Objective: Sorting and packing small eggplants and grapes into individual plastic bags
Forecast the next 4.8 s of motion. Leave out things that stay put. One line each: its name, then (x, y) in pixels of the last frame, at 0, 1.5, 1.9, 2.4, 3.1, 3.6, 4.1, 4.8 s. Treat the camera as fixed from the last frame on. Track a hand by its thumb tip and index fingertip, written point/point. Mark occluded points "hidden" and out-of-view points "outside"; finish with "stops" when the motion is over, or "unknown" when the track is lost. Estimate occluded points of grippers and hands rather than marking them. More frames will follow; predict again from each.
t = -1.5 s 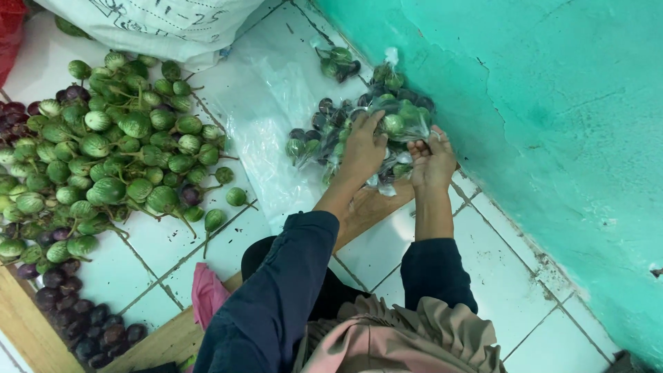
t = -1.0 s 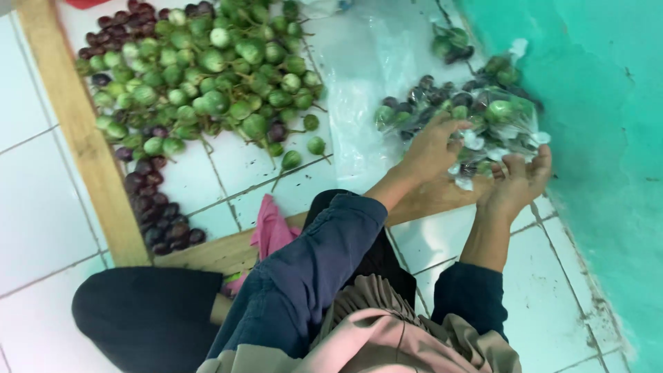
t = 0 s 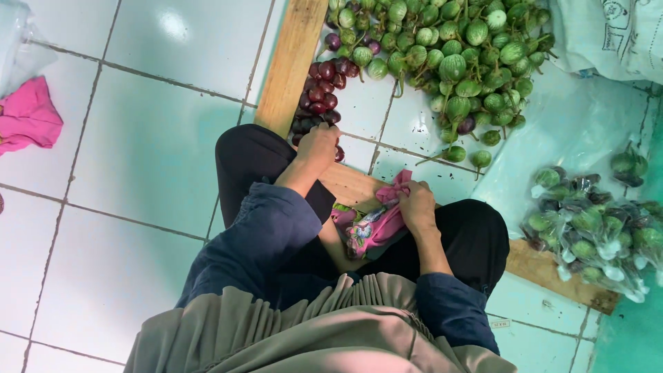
pink printed cloth: (379, 220) (368, 220) (367, 220) (369, 216) (361, 216) (366, 212) stops
dark purple grape: hidden hidden hidden (389, 176) (461, 179) (519, 182) (521, 187) (487, 176)
clear plastic bag: hidden hidden hidden hidden hidden hidden (489, 167) (442, 146)
left hand: (334, 149)/(337, 138) (385, 164)/(385, 170) (378, 163)/(381, 162) (391, 169)/(389, 168) (408, 165)/(402, 165) (513, 147)/(508, 149) (522, 131)/(509, 135) (440, 115)/(450, 120)
right hand: (398, 192)/(403, 185) (384, 178)/(390, 161) (370, 180)/(377, 155) (398, 169)/(401, 155) (406, 178)/(428, 156) (534, 188)/(528, 174) (530, 184)/(532, 180) (503, 169)/(506, 158)

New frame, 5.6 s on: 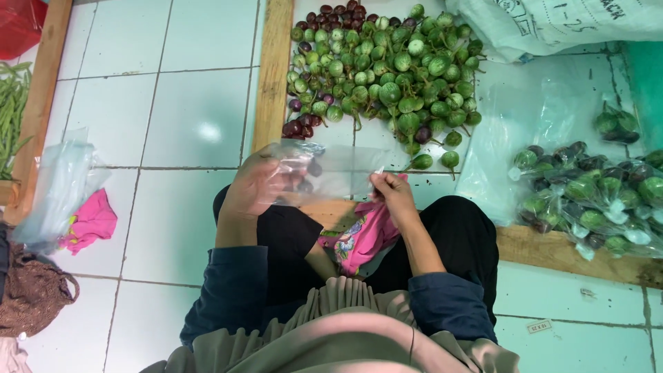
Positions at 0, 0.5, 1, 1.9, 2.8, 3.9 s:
dark purple grape: (376, 183) (365, 193) hidden hidden (355, 169) (355, 169)
clear plastic bag: (326, 172) (342, 185) (370, 186) (372, 182) (391, 132) (391, 132)
left hand: (281, 161)/(297, 152) (353, 185)/(343, 190) (349, 180)/(355, 172) (355, 180)/(369, 167) (324, 144)/(327, 137) (365, 184)/(369, 183)
right hand: (374, 176)/(372, 181) (345, 200)/(354, 183) (390, 175)/(393, 178) (383, 181)/(399, 154) (390, 202)/(385, 196) (367, 184)/(355, 176)

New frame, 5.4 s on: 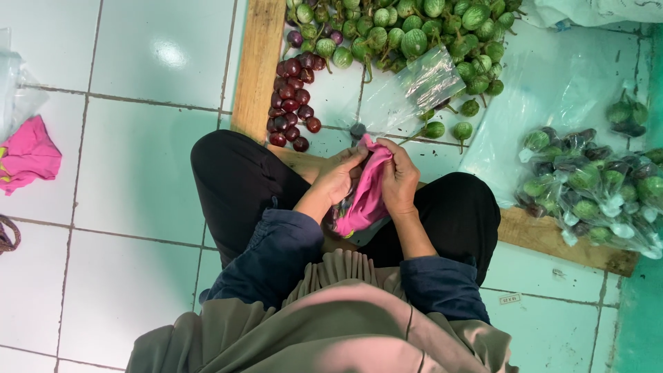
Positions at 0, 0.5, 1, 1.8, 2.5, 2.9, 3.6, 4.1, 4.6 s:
dark purple grape: (357, 131) (357, 131) (357, 131) (357, 131) hidden hidden hidden (350, 143) (342, 143)
clear plastic bag: (407, 93) (407, 93) (407, 93) (407, 93) (432, 76) (413, 101) (396, 145) (378, 140) (360, 134)
dark purple grape: hidden hidden hidden (374, 163) (448, 137) (438, 136) (450, 129) (417, 136) (397, 138)
left hand: (364, 151)/(365, 149) (357, 151)/(361, 150) (364, 162)/(368, 165) (374, 161)/(376, 153) (449, 84)/(468, 76) (425, 68)/(436, 63) (421, 125)/(420, 122) (387, 120)/(379, 116) (363, 121)/(359, 113)
right hand: (388, 152)/(380, 140) (365, 159)/(357, 150) (376, 157)/(369, 151) (415, 158)/(406, 147) (457, 134)/(449, 128) (446, 134)/(439, 127) (444, 132)/(460, 119) (419, 132)/(411, 118) (374, 132)/(379, 130)

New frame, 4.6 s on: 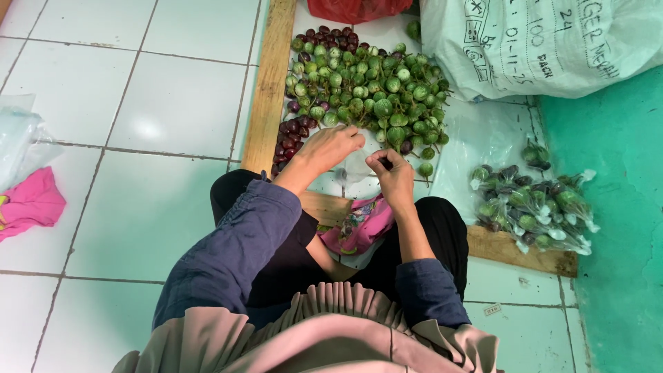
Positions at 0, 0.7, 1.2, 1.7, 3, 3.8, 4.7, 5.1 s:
dark purple grape: (340, 174) (335, 178) (330, 174) (330, 171) (328, 170) (340, 202) (404, 163) (389, 167)
clear plastic bag: (355, 164) (347, 160) (350, 160) (345, 169) (328, 145) (351, 168) (415, 111) (420, 98)
dark purple grape: (385, 163) (380, 156) (391, 153) (365, 132) hidden (325, 197) hidden hidden
left hand: (360, 151)/(356, 145) (342, 147)/(339, 138) (351, 150)/(346, 148) (357, 145)/(351, 143) (329, 143)/(322, 143) (360, 143)/(357, 146) (389, 169)/(388, 156) (387, 163)/(390, 157)
right hand: (367, 159)/(371, 158) (356, 154)/(366, 154) (371, 148)/(378, 150) (362, 143)/(372, 110) (365, 195)/(369, 195) (345, 154)/(353, 162) (420, 85)/(404, 88) (413, 108)/(399, 109)

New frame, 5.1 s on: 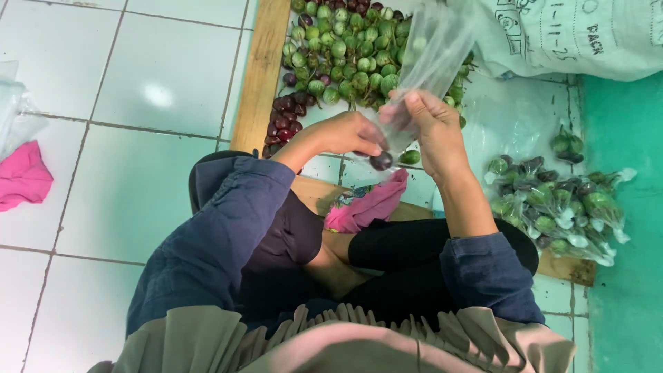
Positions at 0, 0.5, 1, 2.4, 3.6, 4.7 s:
pink printed cloth: (368, 205) (368, 205) (368, 205) (368, 205) (366, 206) (359, 183)
dark purple grape: (381, 161) (347, 164) (345, 157) stops
clear plastic bag: (420, 83) (374, 116) (339, 92) stops
small green eggplant: hidden hidden hidden (437, 136) (351, 125) hidden
left hand: (380, 154)/(385, 146) (346, 157)/(347, 156) (334, 150)/(333, 151) (339, 147)/(341, 123) (355, 123)/(353, 122) (372, 163)/(375, 158)
right hand: (411, 93)/(396, 93) (377, 120)/(368, 120) (418, 135)/(415, 127) (434, 142)/(440, 128) (386, 201)/(382, 191) (384, 162)/(372, 158)

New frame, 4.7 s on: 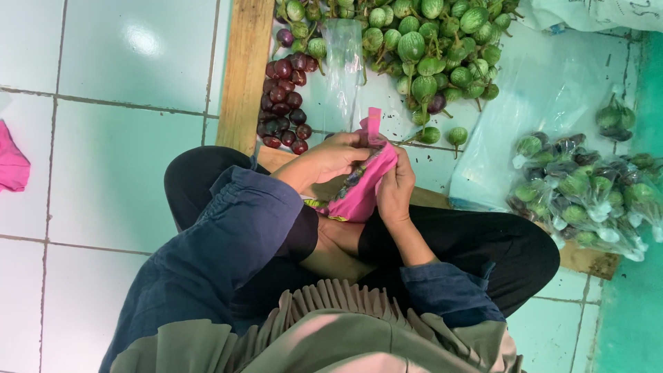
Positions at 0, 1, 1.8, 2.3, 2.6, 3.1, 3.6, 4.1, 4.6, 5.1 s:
pink printed cloth: (365, 184) (380, 177) (380, 181) stops
clear plastic bag: (341, 73) (341, 73) (341, 73) (344, 81) (342, 82) (355, 107) (385, 118) (391, 136) (392, 111) (358, 83)
small green eggplant: hidden (365, 144) (372, 148) (381, 152) (379, 149) (405, 123) (402, 132) (397, 135) (380, 128) (364, 120)
left hand: (380, 155)/(385, 146) (373, 142)/(370, 139) (376, 161)/(376, 119) (351, 50)/(344, 34) (340, 34)/(331, 29) (365, 107)/(362, 109) (381, 154)/(388, 158) (387, 165)/(380, 164) (365, 127)/(364, 130) (344, 84)/(350, 59)
right hand: (395, 154)/(381, 149) (401, 147)/(400, 138) (402, 144)/(403, 137) (386, 141)/(377, 141) (383, 138)/(378, 145) (417, 110)/(411, 120) (417, 130)/(417, 122) (398, 130)/(406, 128) (432, 110)/(427, 101) (418, 92)/(422, 70)

